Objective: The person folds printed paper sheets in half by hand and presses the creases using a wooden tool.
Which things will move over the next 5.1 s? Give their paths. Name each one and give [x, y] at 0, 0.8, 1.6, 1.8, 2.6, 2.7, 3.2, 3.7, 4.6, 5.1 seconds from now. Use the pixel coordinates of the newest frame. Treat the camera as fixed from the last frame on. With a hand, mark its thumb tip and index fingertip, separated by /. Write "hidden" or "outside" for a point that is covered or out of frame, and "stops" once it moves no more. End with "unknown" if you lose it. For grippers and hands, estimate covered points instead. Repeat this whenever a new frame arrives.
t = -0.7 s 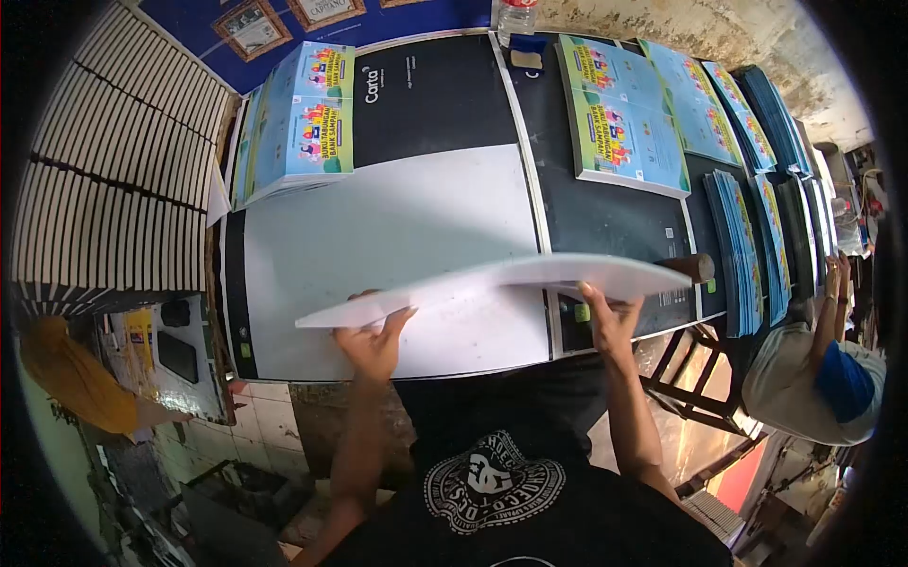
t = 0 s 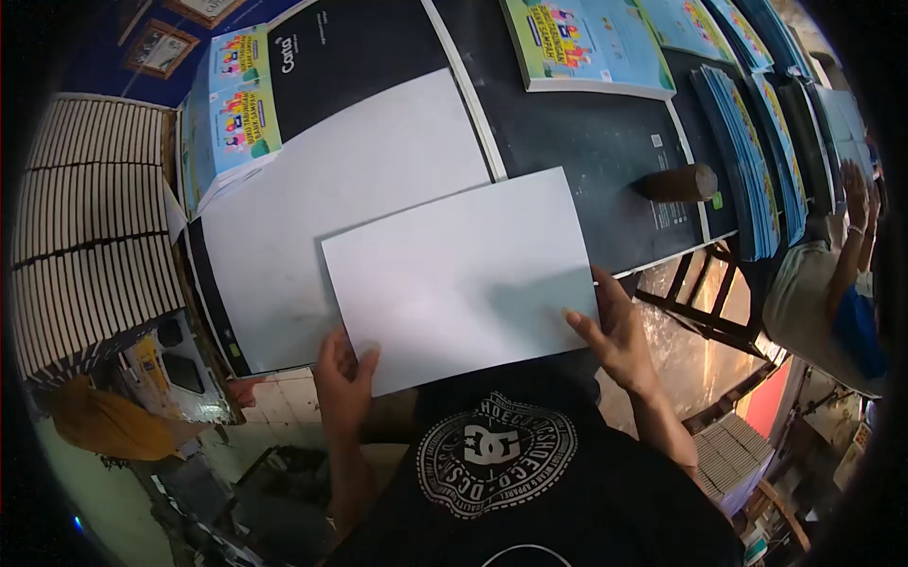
stack of white-backed printed sheets: [463, 279] [471, 288] [466, 289] [467, 290] [462, 295] [462, 295] [461, 293] [461, 292] [454, 282] [448, 266]
left hand: [372, 349]/[355, 328] [406, 401]/[369, 358] [391, 394]/[364, 359] [391, 396]/[371, 369] [376, 346]/[364, 325] [374, 343]/[364, 324] [372, 339]/[362, 325] [372, 336]/[362, 324] [368, 324]/[358, 316] [376, 307]/[347, 293]
right hand: [567, 318]/[580, 271] [562, 361]/[594, 294] [596, 308]/[578, 285] [591, 296]/[571, 274] [580, 292]/[565, 267] [576, 291]/[562, 264] [572, 292]/[560, 262] [563, 300]/[548, 265] [564, 268]/[555, 214] [537, 266]/[558, 211]

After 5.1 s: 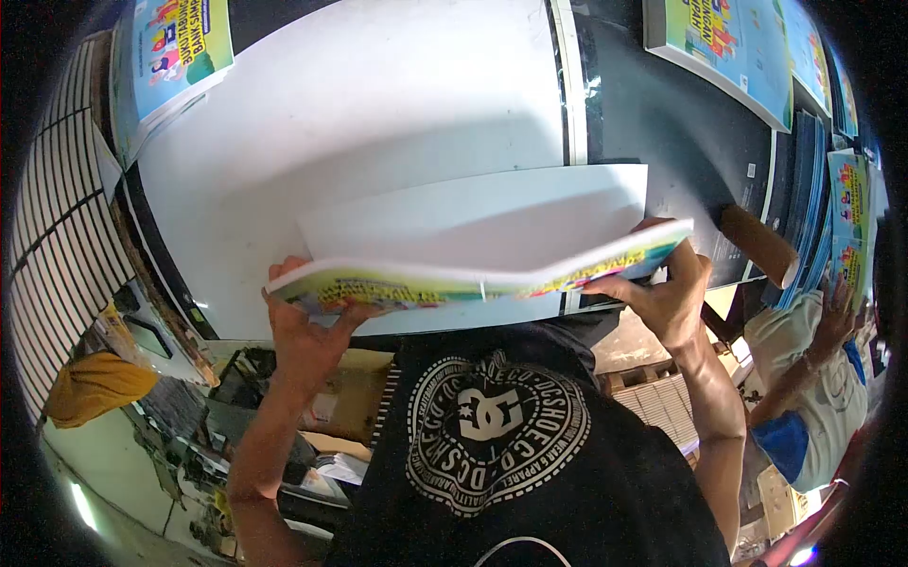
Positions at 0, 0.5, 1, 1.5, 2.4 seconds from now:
stack of white-backed printed sheets: [480, 269] [488, 298] [480, 306] [480, 304] [477, 293]
left hand: [374, 305]/[332, 279] [363, 331]/[353, 316] [357, 338]/[340, 319] [349, 331]/[337, 318] [348, 320]/[341, 307]
right hand: [592, 291]/[634, 226] [616, 315]/[631, 277] [614, 315]/[626, 286] [629, 304]/[641, 262] [622, 303]/[657, 246]

